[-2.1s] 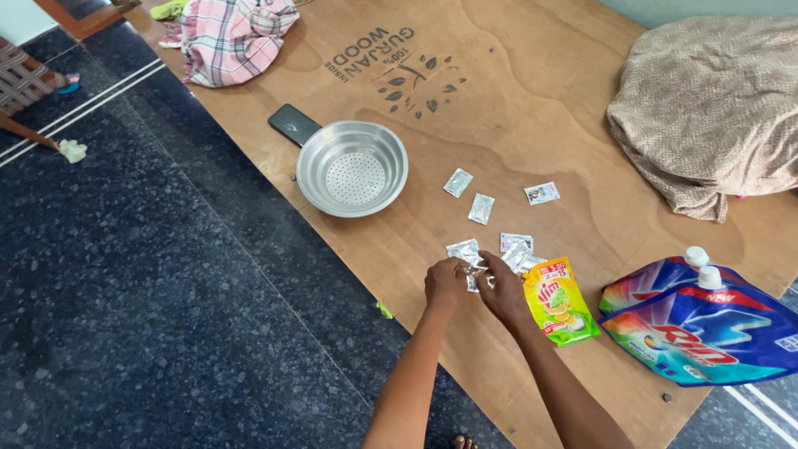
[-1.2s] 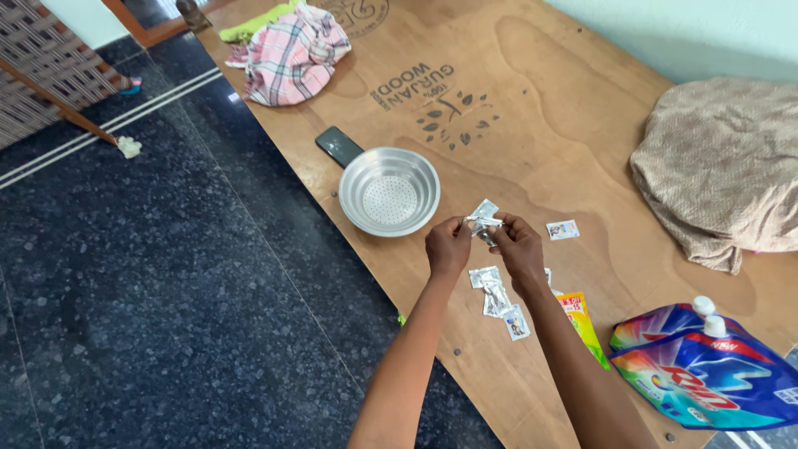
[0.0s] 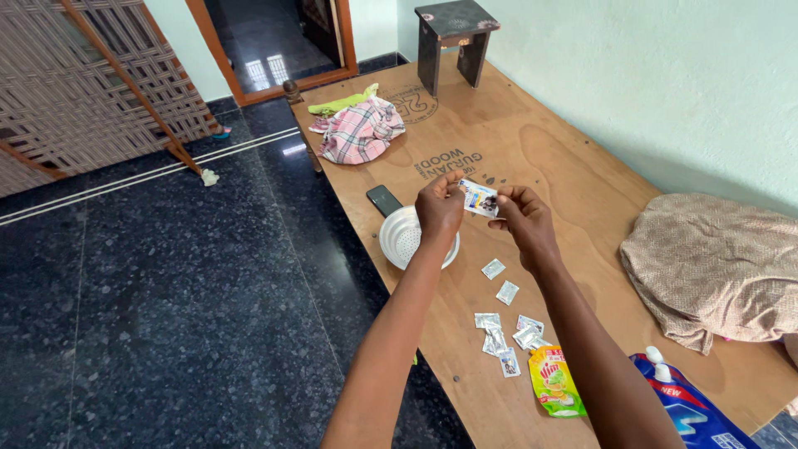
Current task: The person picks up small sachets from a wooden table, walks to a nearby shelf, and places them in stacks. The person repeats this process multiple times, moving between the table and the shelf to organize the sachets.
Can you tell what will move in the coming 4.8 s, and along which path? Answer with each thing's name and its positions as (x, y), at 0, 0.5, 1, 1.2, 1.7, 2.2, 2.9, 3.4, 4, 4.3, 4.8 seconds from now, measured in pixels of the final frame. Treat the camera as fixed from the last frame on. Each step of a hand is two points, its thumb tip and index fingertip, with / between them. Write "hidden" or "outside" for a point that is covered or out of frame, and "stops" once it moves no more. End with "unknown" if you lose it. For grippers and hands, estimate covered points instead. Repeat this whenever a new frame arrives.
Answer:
small white and silver sachet: (480, 198) (497, 188) (487, 190) (478, 188) (456, 189) (328, 214) outside outside hidden hidden hidden
left hand: (461, 188)/(462, 172) (471, 179)/(471, 167) (470, 172)/(471, 168) (460, 169)/(464, 166) (441, 166)/(436, 169) (305, 191)/(307, 195) outside outside unknown
right hand: (503, 198)/(499, 195) (508, 192)/(516, 169) (492, 187)/(493, 187) (482, 181)/(481, 180) (450, 163)/(445, 166) (322, 194)/(315, 193) outside outside unknown

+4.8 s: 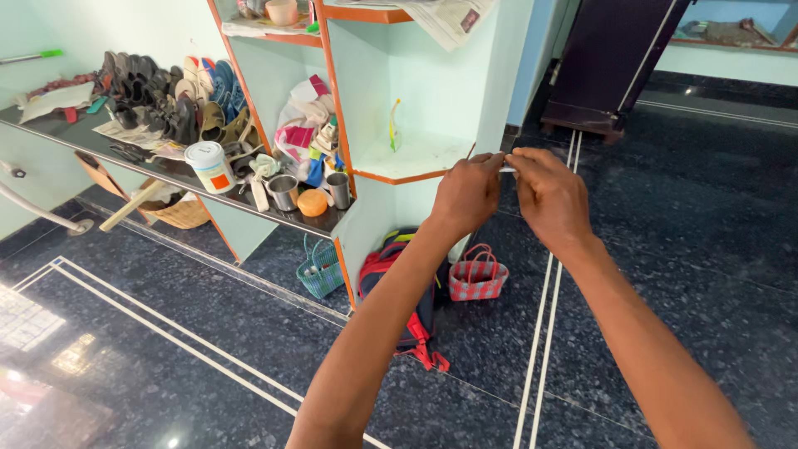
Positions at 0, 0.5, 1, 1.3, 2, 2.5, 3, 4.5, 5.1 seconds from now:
small white and silver sachet: (507, 168) (457, 89) (446, 30) outside outside hidden hidden hidden hidden
left hand: (494, 177)/(503, 155) (448, 97)/(453, 77) (441, 42)/(443, 27) (431, 2)/outside outside outside outside outside outside
right hand: (520, 176)/(510, 158) (469, 92)/(457, 78) (458, 30)/(449, 22) outside outside outside outside outside outside

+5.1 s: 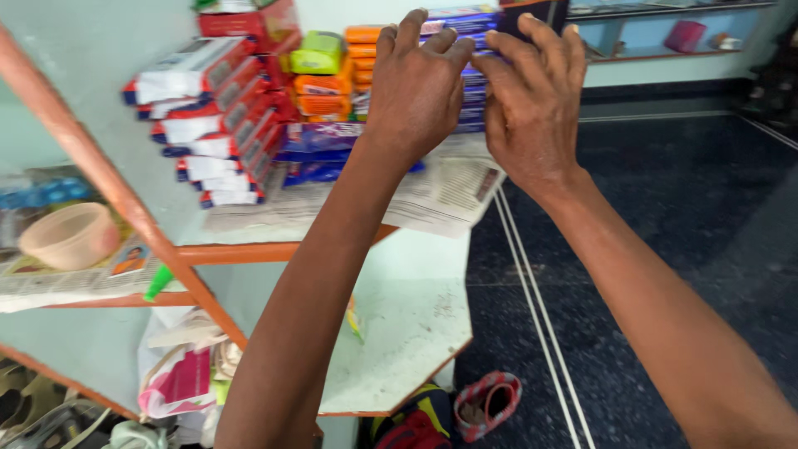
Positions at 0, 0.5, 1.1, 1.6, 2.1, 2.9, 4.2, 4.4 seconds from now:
left hand: (455, 76)/(466, 39) (715, 173)/(734, 135) outside outside unknown
right hand: (496, 86)/(477, 68) (751, 203)/(747, 177) outside outside unknown

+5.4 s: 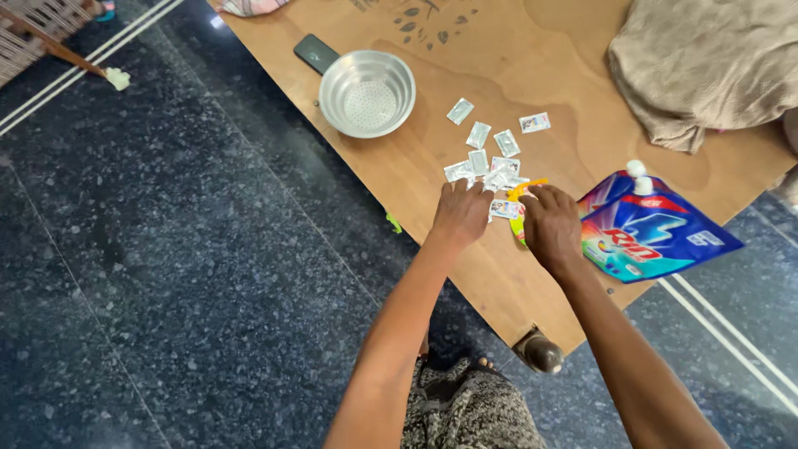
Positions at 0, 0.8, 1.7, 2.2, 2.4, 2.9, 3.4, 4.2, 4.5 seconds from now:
left hand: (481, 210)/(484, 201) (477, 192)/(483, 181) (467, 190)/(472, 179) (468, 184)/(472, 173) (470, 179)/(471, 166) (457, 175)/(461, 160) (444, 178)/(442, 165) (470, 187)/(470, 181) (466, 166)/(465, 165)
right hand: (529, 212)/(523, 198) (486, 203)/(489, 192) (489, 198)/(493, 195) (495, 180)/(498, 175) (494, 181)/(495, 176) (492, 178)/(493, 172) (496, 168)/(497, 169) (483, 183)/(484, 179) (484, 167)/(491, 153)

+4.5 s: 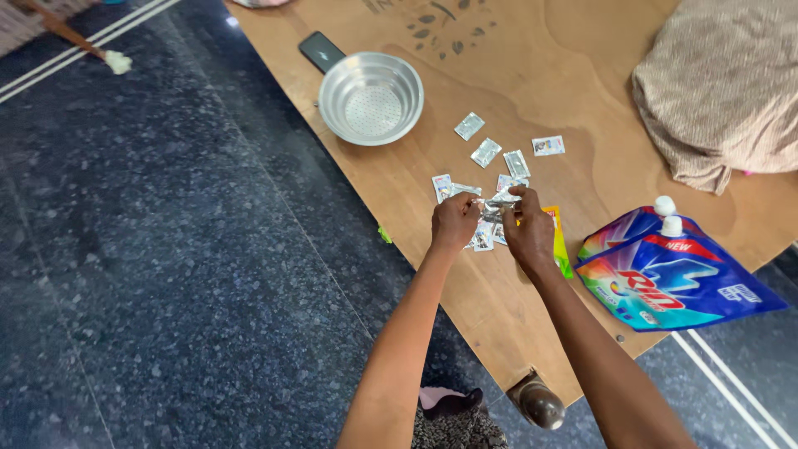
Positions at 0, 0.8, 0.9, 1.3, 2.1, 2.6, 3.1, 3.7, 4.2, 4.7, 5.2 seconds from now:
small white and silver sachet: (495, 208) (428, 236) (400, 255) (244, 330) (88, 437) outside outside hidden hidden hidden hidden
left hand: (480, 203)/(478, 202) (402, 209)/(412, 177) (378, 215)/(391, 185) (251, 271)/(239, 222) (102, 366)/(57, 349) outside outside unknown
right hand: (503, 209)/(514, 191) (460, 218)/(461, 216) (439, 231)/(437, 230) (313, 286)/(297, 290) (154, 423)/(94, 403) outside outside unknown

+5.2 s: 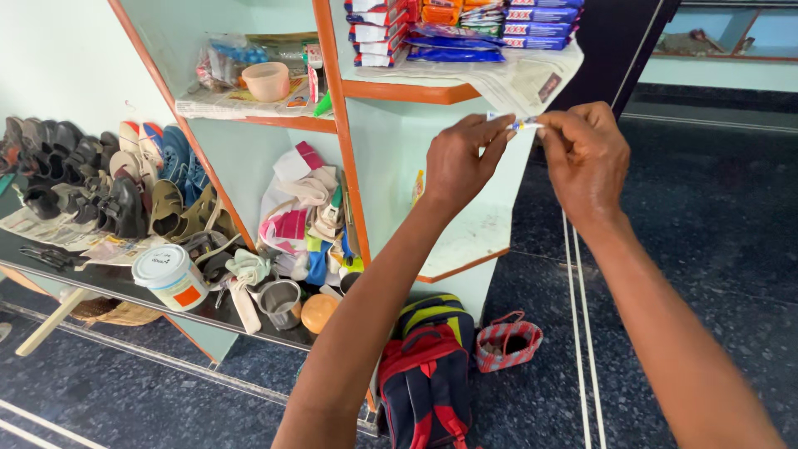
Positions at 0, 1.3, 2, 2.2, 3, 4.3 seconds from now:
left hand: (511, 133)/(512, 116) (459, 0)/(461, 1) (475, 16)/(480, 23) (479, 18)/(479, 25) (476, 33)/(478, 24) (476, 7)/outside
right hand: (542, 129)/(542, 117) outside (496, 9)/(491, 5) (486, 16)/(492, 8) (491, 20)/outside (501, 12)/outside

